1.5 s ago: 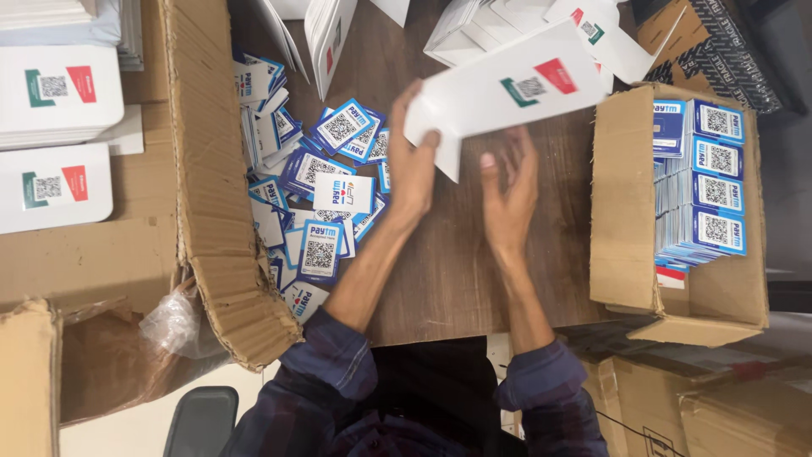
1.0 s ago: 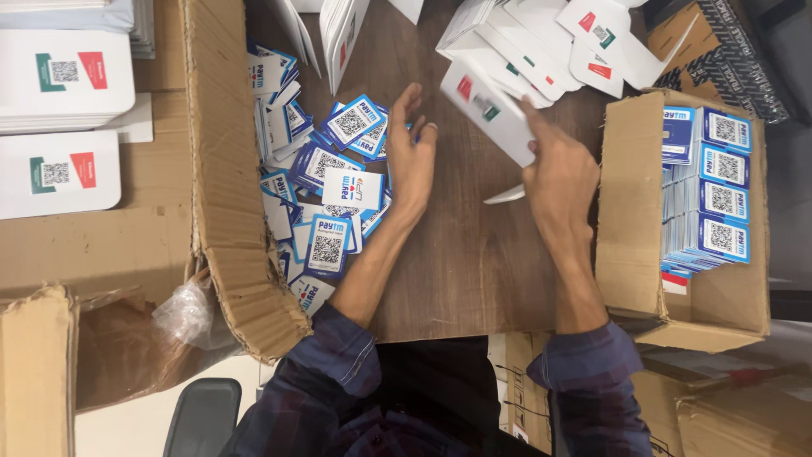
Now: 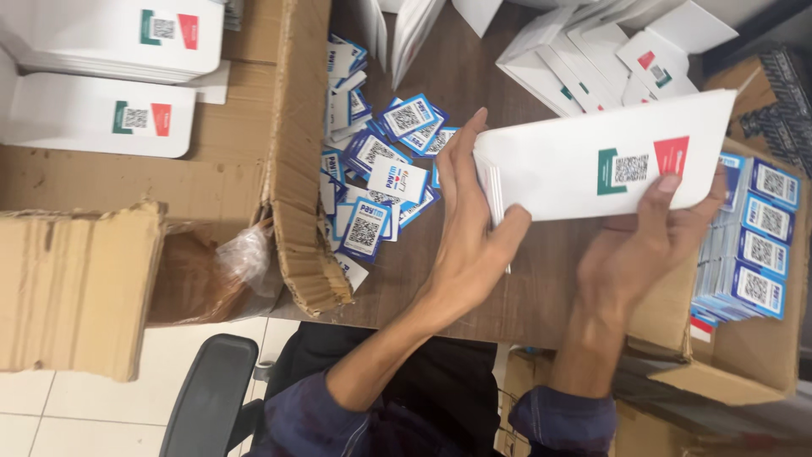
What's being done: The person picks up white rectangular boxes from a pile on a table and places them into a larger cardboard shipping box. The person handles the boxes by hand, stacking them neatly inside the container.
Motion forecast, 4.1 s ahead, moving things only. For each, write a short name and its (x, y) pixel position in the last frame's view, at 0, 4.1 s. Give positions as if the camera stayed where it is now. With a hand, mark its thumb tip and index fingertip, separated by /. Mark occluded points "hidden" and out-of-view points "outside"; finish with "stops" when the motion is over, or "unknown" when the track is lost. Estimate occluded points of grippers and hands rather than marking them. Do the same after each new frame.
stack of white folded QR stands: (596, 165) (114, 107)
right hand: (662, 175)/(689, 149) (280, 136)/(250, 89)

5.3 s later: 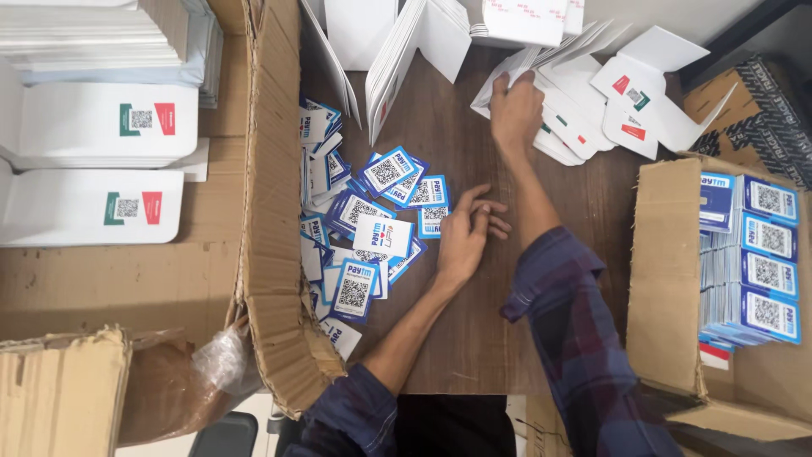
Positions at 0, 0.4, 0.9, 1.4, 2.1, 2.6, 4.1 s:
stack of white folded QR stands: (505, 91) (490, 116) (526, 215) (532, 178) (510, 184) (520, 193) (524, 217)
left hand: (484, 206)/(489, 185) (449, 185)/(443, 157) (470, 221)/(491, 194) (491, 217)/(493, 201) (468, 207)/(482, 197) (470, 207)/(484, 194) (388, 183)/(403, 158)
right hand: (503, 69)/(516, 84) (491, 121)/(497, 118) (516, 247)/(527, 229) (563, 228)/(547, 206) (514, 211)/(513, 195) (521, 210)/(517, 199) (562, 230)/(573, 215)

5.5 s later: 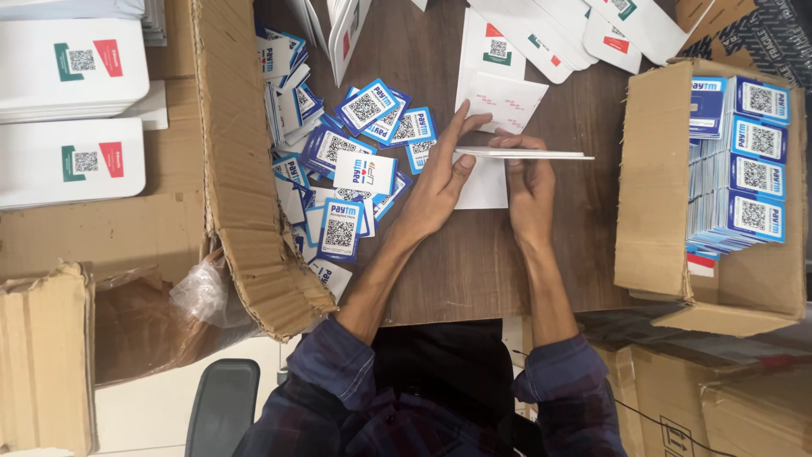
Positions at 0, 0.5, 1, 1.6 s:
stack of white folded QR stands: (507, 159) (509, 153) (560, 183) (420, 267)
left hand: (476, 157)/(465, 101) (468, 157)/(468, 139) (488, 241)/(425, 157) (310, 373)/(131, 230)
right hand: (506, 153)/(502, 145) (506, 164)/(515, 143) (504, 194)/(519, 170) (527, 262)/(555, 193)

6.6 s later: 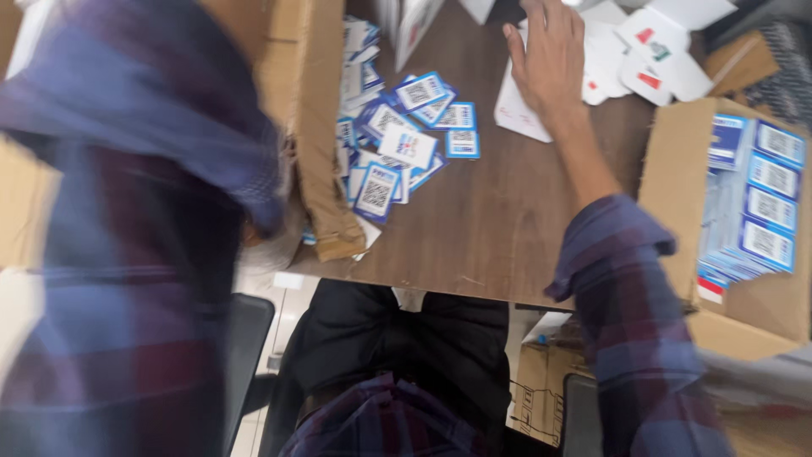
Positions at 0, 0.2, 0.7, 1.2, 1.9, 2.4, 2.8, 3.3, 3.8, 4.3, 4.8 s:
stack of white folded QR stands: (520, 95) (535, 86) (540, 103) (526, 126) (537, 121) (531, 122) (533, 119) (514, 137) (514, 142) (525, 143) (488, 132)
left hand: (412, 7)/outside (516, 15)/outside (474, 122)/(474, 106) (476, 137)/(490, 136) (488, 150)/(494, 145) (484, 150)/(485, 147) (485, 150)/(483, 150) (456, 143)/(455, 96) (473, 155)/(473, 99) (472, 150)/(469, 102) (466, 141)/(468, 129)
right hand: (513, 35)/(528, 11) (546, 76)/(569, 63) (550, 139)/(564, 121) (543, 152)/(550, 147) (579, 164)/(568, 147) (526, 151)/(531, 139) (534, 148)/(543, 134) (544, 145)/(537, 124) (541, 149)/(536, 132) (555, 153)/(552, 137) (508, 142)/(504, 131)

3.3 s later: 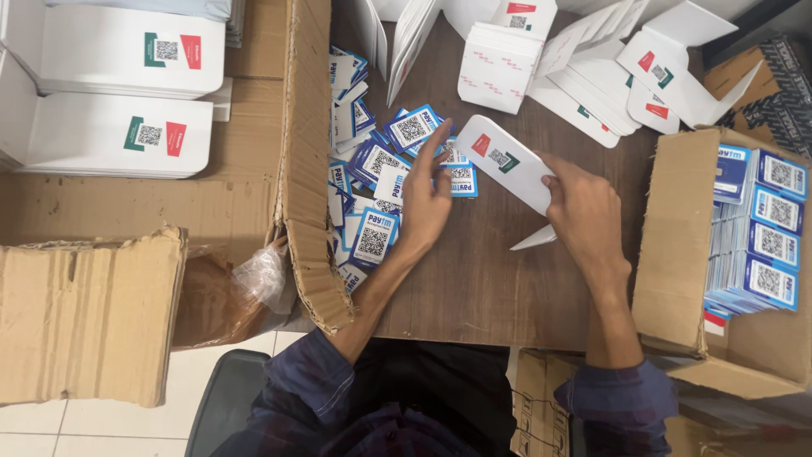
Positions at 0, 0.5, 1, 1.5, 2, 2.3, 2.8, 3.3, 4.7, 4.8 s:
stack of white folded QR stands: (514, 171) (513, 174) (525, 174) (484, 160) (448, 131) (449, 128) (449, 129) (461, 160) (510, 188) (511, 191)
thin bunch of white folded QR stands: hidden hidden hidden hidden (503, 31) (503, 32) outside (457, 126) hidden hidden
left hand: (449, 173)/(446, 123) (468, 186)/(466, 125) (468, 181)/(462, 128) (460, 171)/(461, 152) (430, 151)/(441, 142) (430, 145)/(444, 138) (432, 147)/(443, 139) (415, 144)/(435, 139) (463, 197)/(473, 127) (463, 197)/(474, 127)
right hand: (547, 178)/(538, 154) (543, 181)/(537, 161) (558, 183)/(554, 165) (506, 171)/(501, 157) (546, 49)/(550, 31) (539, 29)/(531, 33) outside (522, 176)/(513, 175) (543, 210)/(540, 188) (542, 208)/(540, 192)

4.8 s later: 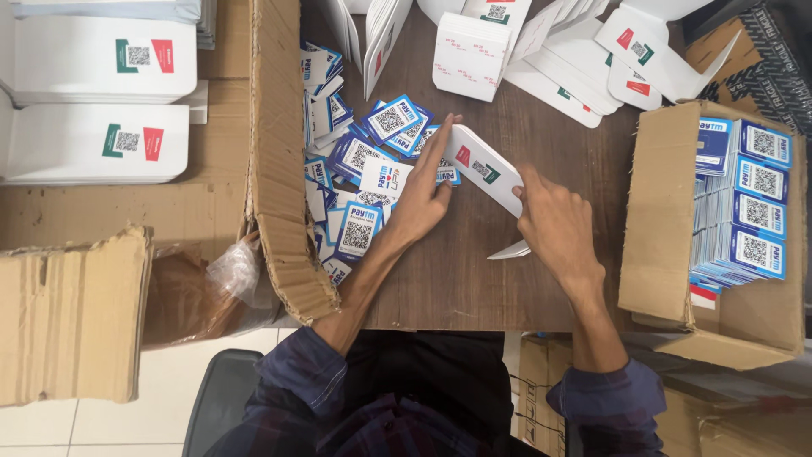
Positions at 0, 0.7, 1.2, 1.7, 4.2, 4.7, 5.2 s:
stack of white folded QR stands: (491, 176) (576, 150) (433, 202) (213, 164) (55, 64) (63, 66) (63, 66)
left hand: (444, 186)/(449, 114) (485, 252)/(427, 173) (312, 362)/(167, 253) outside unknown
right hand: (523, 192)/(520, 176) (549, 206)/(567, 170) (513, 198)/(509, 155) (266, 217)/(264, 114) (107, 103)/(102, 89) (376, 186)/(370, 143) (477, 187)/(481, 163)

